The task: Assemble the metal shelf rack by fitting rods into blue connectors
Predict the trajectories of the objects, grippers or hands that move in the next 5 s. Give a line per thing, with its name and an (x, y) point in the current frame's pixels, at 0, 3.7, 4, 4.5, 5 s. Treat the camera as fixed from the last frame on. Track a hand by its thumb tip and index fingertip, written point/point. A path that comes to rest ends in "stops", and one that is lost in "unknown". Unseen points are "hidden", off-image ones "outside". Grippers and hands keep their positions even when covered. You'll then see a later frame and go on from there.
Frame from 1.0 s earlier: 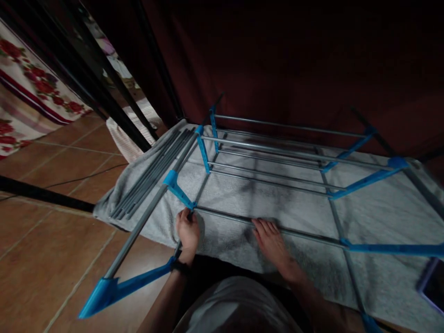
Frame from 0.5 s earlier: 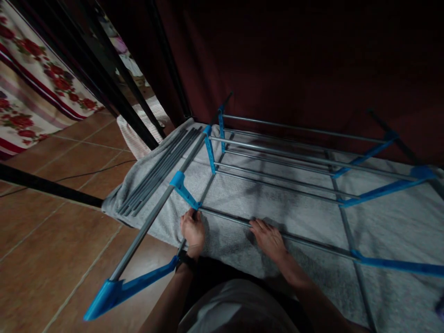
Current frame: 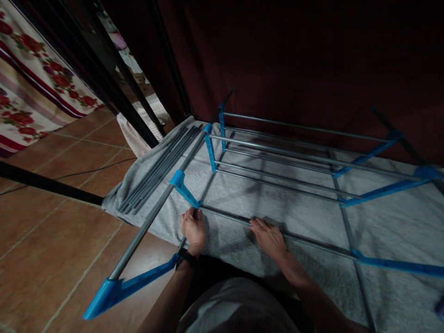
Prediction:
silver metal rod: hidden (259, 239) (260, 228) (259, 220) (256, 222)
right hand: (253, 229)/(249, 224) (335, 236)/(335, 235) (333, 238)/(330, 237) (335, 236)/(330, 234) (332, 240)/(328, 239)

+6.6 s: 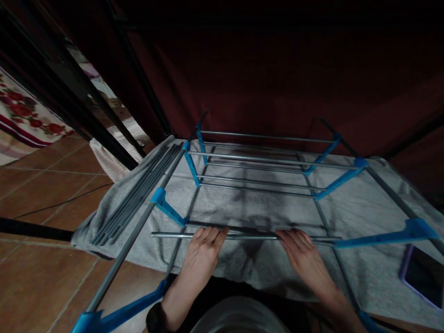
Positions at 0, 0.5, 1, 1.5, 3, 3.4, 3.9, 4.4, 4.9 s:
silver metal rod: (246, 238) (246, 211) (252, 196) (249, 181) (251, 176) (248, 171) stops
left hand: (213, 242)/(228, 231) (235, 219)/(233, 210) (239, 200)/(238, 194) (235, 185)/(240, 180) (239, 181)/(245, 174) (246, 181)/(252, 172) (197, 181)/(191, 175) (198, 168)/(196, 166) (197, 168)/(195, 165)
right hand: (283, 245)/(273, 233) (286, 200)/(275, 195) (293, 190)/(284, 186) (330, 194)/(327, 184) (209, 174)/(202, 173) (195, 172)/(196, 171) (197, 171)/(196, 171) (197, 172)/(192, 168) (197, 171)/(190, 167)

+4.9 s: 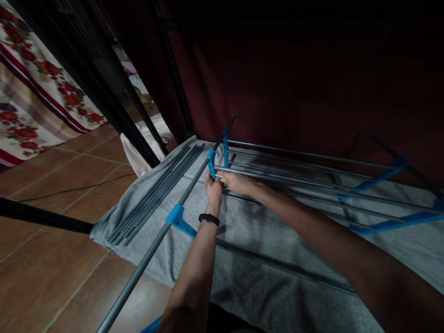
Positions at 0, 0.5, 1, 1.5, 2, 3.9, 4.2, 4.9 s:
right hand: (221, 180)/(213, 173) (222, 181)/(216, 174) (224, 183)/(218, 179) (224, 182)/(221, 181) (223, 183)/(220, 174) (281, 220)/(270, 207) (328, 235)/(319, 221) (370, 227)/(369, 225)

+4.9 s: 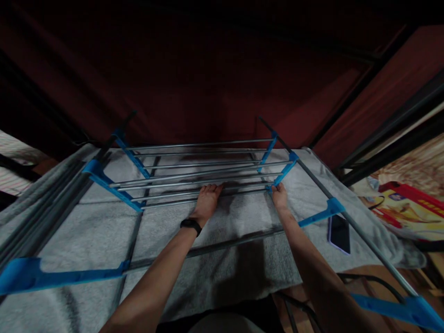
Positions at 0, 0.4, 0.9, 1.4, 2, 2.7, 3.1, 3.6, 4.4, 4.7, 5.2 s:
left hand: (217, 193)/(223, 187) (214, 194)/(222, 187) (212, 194)/(221, 187) (212, 195)/(221, 187) (209, 198)/(218, 188) (209, 200)/(217, 190) (174, 213)/(181, 206) (111, 189)/(93, 176) (101, 183)/(101, 177) (102, 182)/(104, 179) (107, 183)/(104, 178)
right hand: (272, 187)/(272, 185) (271, 186)/(271, 187) (270, 186)/(271, 189) (270, 187)/(270, 190) (269, 189)/(271, 192) (269, 188)/(270, 191) (260, 203)/(261, 195) (179, 183)/(170, 178) (166, 180)/(167, 178) (167, 180)/(168, 178) (170, 180)/(170, 178)

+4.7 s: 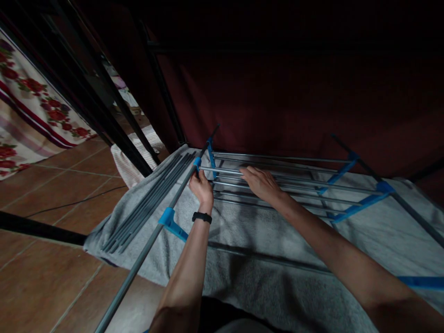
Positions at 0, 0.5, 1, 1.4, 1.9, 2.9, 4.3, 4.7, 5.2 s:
metal shelf rack with blue connectors: (267, 204) (269, 205) (269, 204) (269, 204) (270, 204) (269, 205) (268, 202) (270, 201) (277, 204)
left hand: (201, 170)/(201, 168) (203, 171)/(201, 167) (203, 171)/(201, 166) (204, 170)/(202, 165) (204, 170)/(201, 165) (203, 170)/(201, 166) (206, 184)/(194, 171) (217, 191)/(211, 175) (260, 179)/(260, 158)
right hand: (243, 178)/(241, 177) (245, 179)/(243, 178) (245, 178)/(243, 178) (245, 178)/(243, 177) (245, 178)/(243, 178) (245, 178)/(244, 179) (243, 177)/(242, 177) (243, 175)/(243, 175) (276, 173)/(268, 162)

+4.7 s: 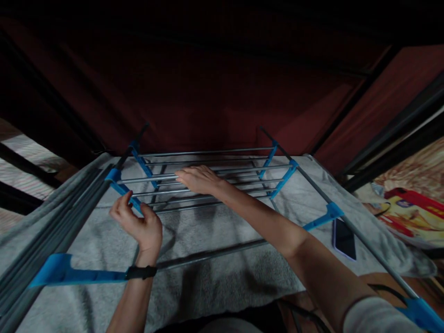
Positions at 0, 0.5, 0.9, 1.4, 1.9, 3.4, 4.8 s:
left hand: (147, 208)/(133, 191) (193, 182)/(188, 160) (260, 172)/(264, 160) (280, 169)/(281, 169) (275, 170)/(281, 168) (274, 172)/(278, 170) unknown
right hand: (177, 181)/(180, 181) (210, 172)/(201, 162) (304, 149)/(297, 153) (287, 161)/(289, 164) (284, 163)/(286, 164) (284, 163)/(284, 165) (203, 156)/(197, 151)

